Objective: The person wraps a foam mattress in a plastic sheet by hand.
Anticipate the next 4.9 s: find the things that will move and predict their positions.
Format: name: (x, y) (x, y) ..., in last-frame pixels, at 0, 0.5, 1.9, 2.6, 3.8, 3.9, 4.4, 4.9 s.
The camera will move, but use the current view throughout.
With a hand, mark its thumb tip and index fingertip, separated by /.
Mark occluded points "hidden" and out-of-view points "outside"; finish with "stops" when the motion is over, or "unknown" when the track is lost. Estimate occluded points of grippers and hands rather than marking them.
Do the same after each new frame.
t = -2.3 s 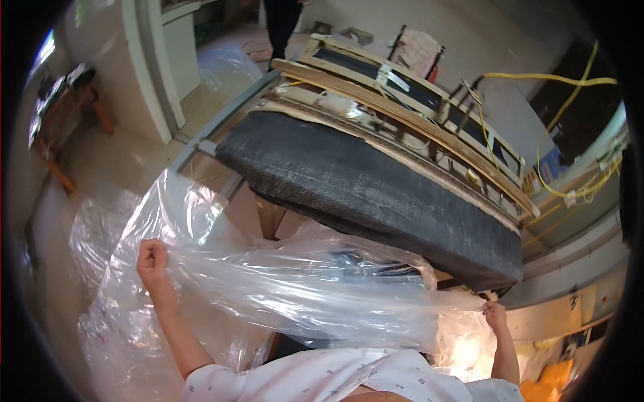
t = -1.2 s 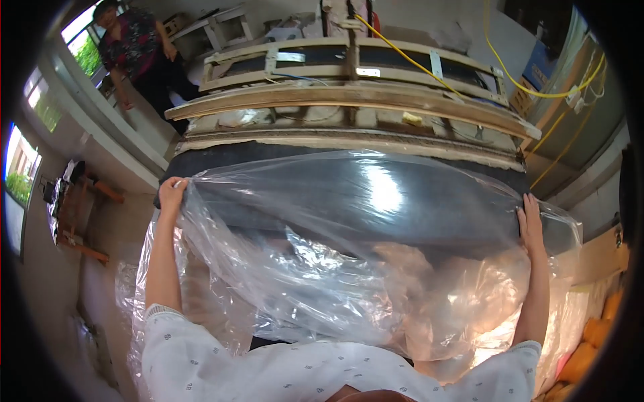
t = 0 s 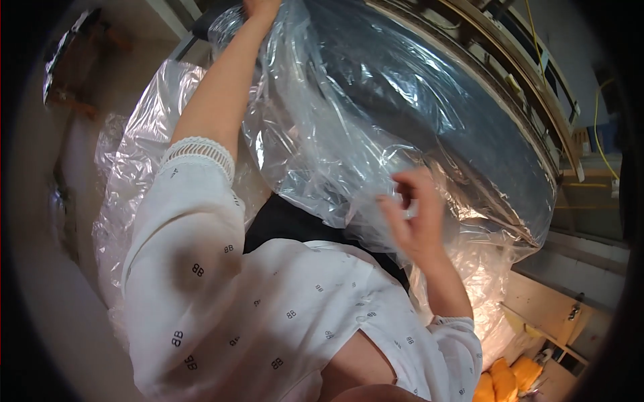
clear plastic sheet: (367, 141) (334, 126) (387, 144) (439, 177) (427, 184) (437, 188) (439, 182) (433, 169)
right hand: (389, 196)/(401, 177) (331, 122)/(334, 109) (556, 149)/(572, 135) (534, 223)/(548, 220) (508, 275)/(504, 273) (534, 280)/(527, 280) (544, 224)/(542, 225) (538, 195)/(537, 191)

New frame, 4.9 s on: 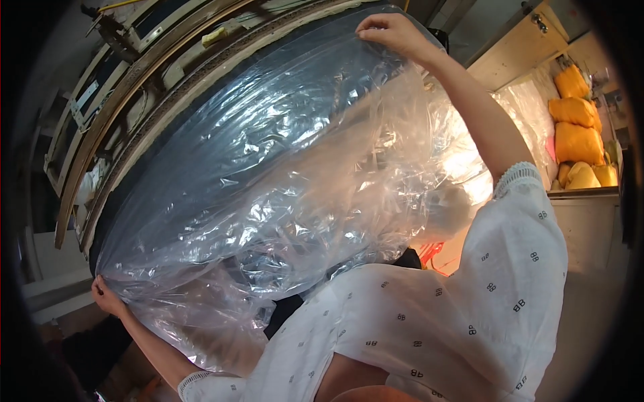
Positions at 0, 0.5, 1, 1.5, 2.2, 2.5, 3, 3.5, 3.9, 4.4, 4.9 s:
clear plastic sheet: (277, 176) (267, 191) (199, 229) (232, 185) (245, 163) (251, 160) (249, 177) (270, 207) (278, 228) (271, 237) (254, 220)
left hand: (97, 279)/(97, 280) (116, 351)/(114, 346) (98, 335)/(100, 330) (86, 257)/(86, 256) (80, 246)/(82, 251) (77, 253)/(81, 250) (70, 295)/(71, 293) (288, 85)/(269, 69) (169, 232)/(170, 233) (114, 293)/(116, 294) (112, 251)/(113, 255)
right hand: (361, 35)/(359, 33) (322, 28)/(327, 21) outside outside outside outside (350, 26)/(354, 32) (363, 76)/(370, 74) (399, 162)/(396, 161) (453, 173)/(452, 168) (512, 3)/(504, 1)

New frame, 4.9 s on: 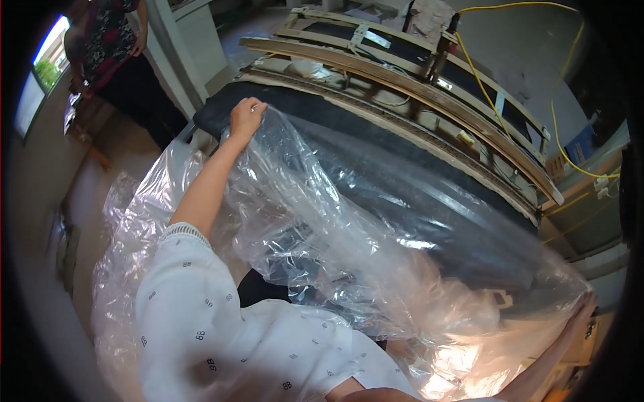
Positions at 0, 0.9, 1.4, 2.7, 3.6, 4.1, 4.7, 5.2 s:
clear plastic sheet: (372, 236) (403, 243) (349, 215) (412, 249) (409, 238) (411, 238) (414, 227) (409, 213)
left hand: (273, 103)/(268, 104) (279, 87)/(274, 87) (286, 87)/(281, 86) (280, 81)/(275, 81) (225, 88)/(220, 87) (171, 95)/(171, 92) (170, 99)/(173, 95) (254, 65)/(251, 66)
right hand: (590, 309)/(589, 304) (545, 246)/(543, 248) (401, 160)/(401, 158) (553, 348)/(559, 340) (511, 256)/(519, 245) (518, 243)/(522, 237) (553, 216)/(550, 214) (537, 216)/(539, 217)

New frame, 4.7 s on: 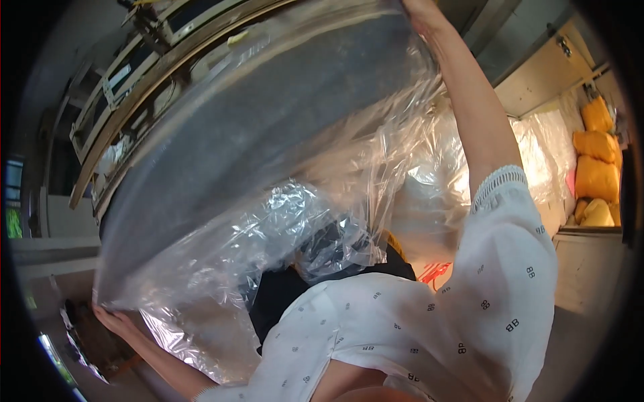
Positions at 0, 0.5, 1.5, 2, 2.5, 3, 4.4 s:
clear plastic sheet: (267, 166) (269, 148) (269, 141) (253, 180) (284, 180) (337, 150) (332, 139)
left hand: (97, 309)/(96, 303) (94, 216)/(95, 217) (92, 222)/(96, 223) (83, 327)/(83, 323) (109, 252)/(103, 244) (329, 76)/(331, 64) (100, 245)/(100, 247)
right hand: outside (374, 6)/(378, 5) outside (323, 60)/(323, 63) (329, 92)/(320, 72) (348, 105)/(335, 78) (493, 10)/(496, 4)

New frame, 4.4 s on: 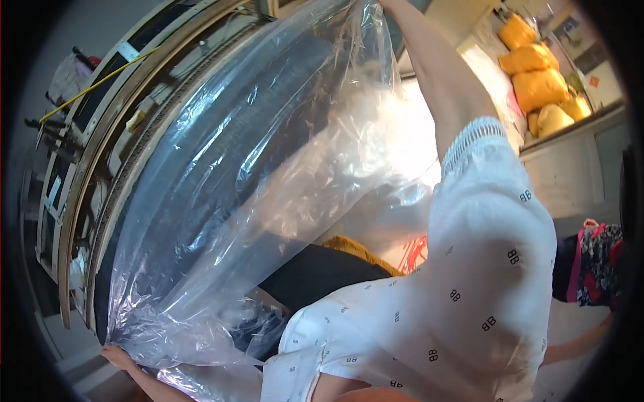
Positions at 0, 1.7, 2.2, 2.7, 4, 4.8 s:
clear plastic sheet: (247, 186) (182, 306) (179, 258) (188, 300) (226, 241) (223, 247)
left hand: (110, 357)/(110, 359) (102, 347)/(103, 349) (102, 348)/(104, 350) (97, 355)/(95, 357) (116, 370)/(115, 371) outside
right hand: outside (238, 261)/(231, 257) (291, 97)/(286, 94) (422, 40)/(412, 39) (266, 73)/(262, 56) (212, 84)/(213, 76)

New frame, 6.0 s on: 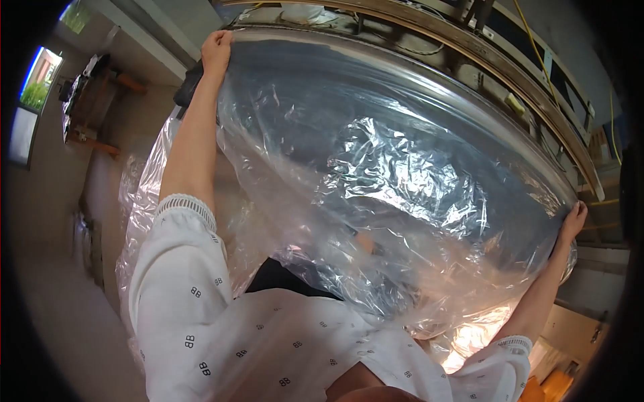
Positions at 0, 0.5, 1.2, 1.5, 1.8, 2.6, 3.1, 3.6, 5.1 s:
clear plastic sheet: (377, 186) (399, 185) (414, 187) (427, 210) (401, 208) (443, 254) (468, 265) (468, 268) (478, 248)
left hand: (228, 34)/(227, 35) (238, 20)/(230, 25) (217, 27)/(217, 29) (157, 41)/(151, 48) (233, 31)/(233, 21) (432, 89)/(424, 85) (430, 90)/(422, 87) (431, 92)/(421, 90) (382, 106)/(373, 106)
right hand: (578, 204)/(579, 202) (576, 194)/(578, 202) (589, 206)/(582, 202) (547, 301)/(542, 296) (455, 298)/(472, 288) (503, 312)/(494, 306) (532, 324)/(524, 322) (538, 327)/(541, 314) (579, 267)/(580, 264)

